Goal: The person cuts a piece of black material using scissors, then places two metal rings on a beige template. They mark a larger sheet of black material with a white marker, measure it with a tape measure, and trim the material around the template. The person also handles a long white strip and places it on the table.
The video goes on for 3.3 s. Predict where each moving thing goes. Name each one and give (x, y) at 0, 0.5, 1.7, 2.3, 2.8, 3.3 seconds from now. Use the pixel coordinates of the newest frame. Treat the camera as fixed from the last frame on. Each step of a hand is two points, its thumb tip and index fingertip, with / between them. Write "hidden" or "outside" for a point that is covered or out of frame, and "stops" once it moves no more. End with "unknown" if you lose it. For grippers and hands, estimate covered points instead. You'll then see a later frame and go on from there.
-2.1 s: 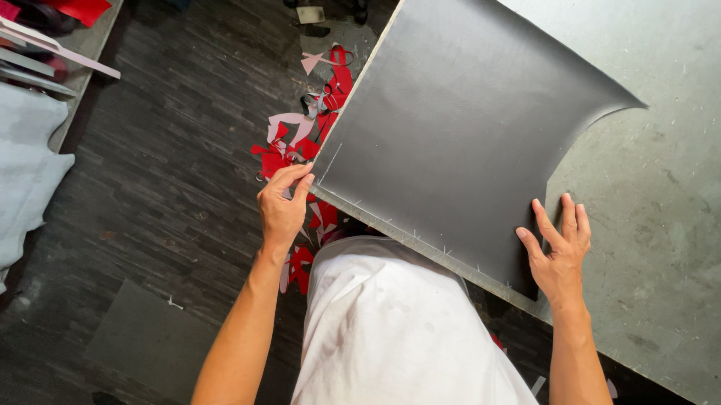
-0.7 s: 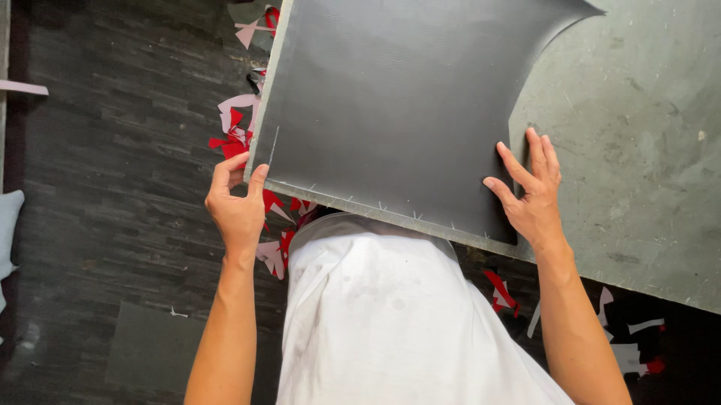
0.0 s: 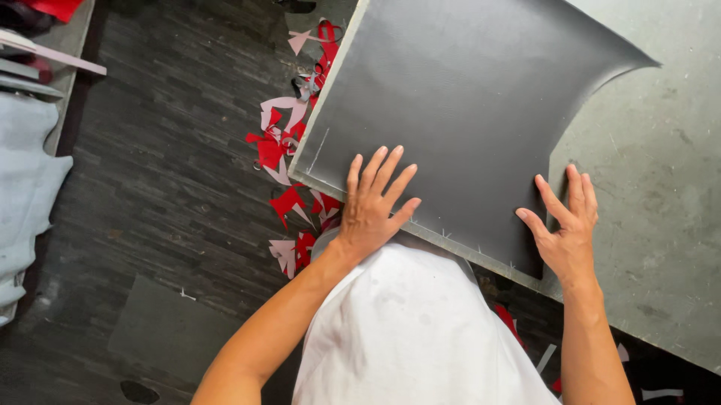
left hand: (414, 202)/(410, 166) (420, 203)/(414, 164) (390, 194)/(380, 159) unknown
right hand: (518, 214)/(537, 181) (517, 213)/(538, 180) (675, 260)/(720, 246) outside outside outside

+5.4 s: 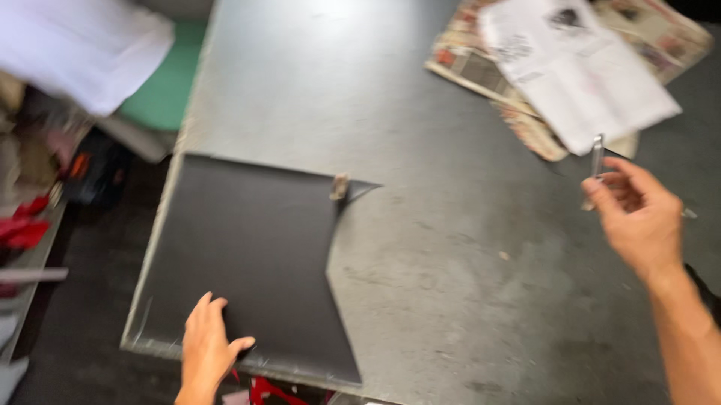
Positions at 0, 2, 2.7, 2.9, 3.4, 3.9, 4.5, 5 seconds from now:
left hand: (249, 339)/(221, 300) (456, 317)/(438, 291) (460, 319)/(442, 293) (459, 321)/(442, 294) (451, 315)/(437, 288) (456, 321)/(443, 294) (459, 323)/(445, 297) (467, 325)/(453, 299)
right hand: (583, 188)/(598, 164) outside outside outside outside outside outside outside

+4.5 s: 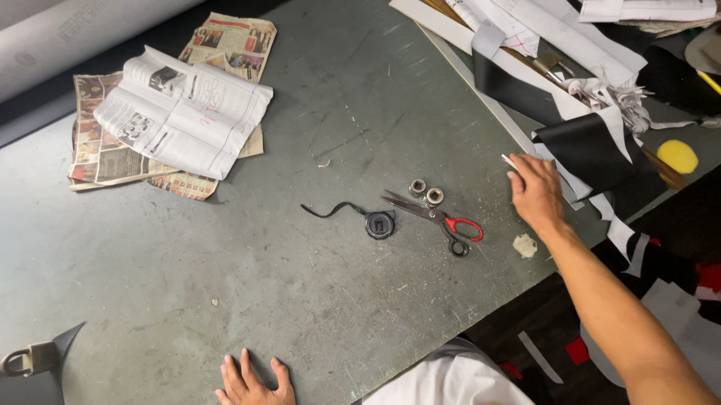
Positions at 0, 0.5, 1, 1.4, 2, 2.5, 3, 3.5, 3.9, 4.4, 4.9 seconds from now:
white marker: (510, 163) (527, 146) (523, 142) (524, 151) (523, 178) (543, 186) hidden hidden hidden hidden hidden
long white ruler strip: (493, 107) (482, 100) (474, 104) (463, 109) (461, 130) (479, 136) (335, 185) (277, 291) (272, 288) stops
right hand: (511, 168)/(514, 149) (520, 137)/(522, 127) (503, 141)/(517, 131) (499, 165)/(516, 151) (504, 187)/(509, 181) (520, 193)/(524, 179) (468, 297)/(471, 272) (406, 310)/(401, 290) (406, 306)/(402, 287) (406, 305)/(402, 286) (413, 305)/(408, 284)

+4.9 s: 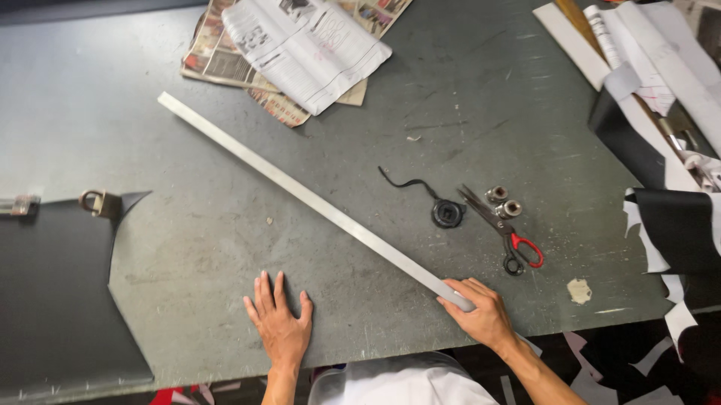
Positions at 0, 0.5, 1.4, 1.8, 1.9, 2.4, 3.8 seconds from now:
long white ruler strip: (344, 220) (237, 267) (71, 382) (104, 379) (99, 384) (80, 389) (87, 389)
left hand: (304, 295)/(278, 274) (218, 318)/(196, 303) (3, 381)/outside outside/(12, 367) outside outside outside
right hand: (442, 299)/(445, 279) (365, 330)/(363, 309) (227, 376)/(212, 355) (235, 382)/(230, 358) (235, 381)/(232, 360) (236, 379)/(232, 364) (234, 381)/(231, 366)

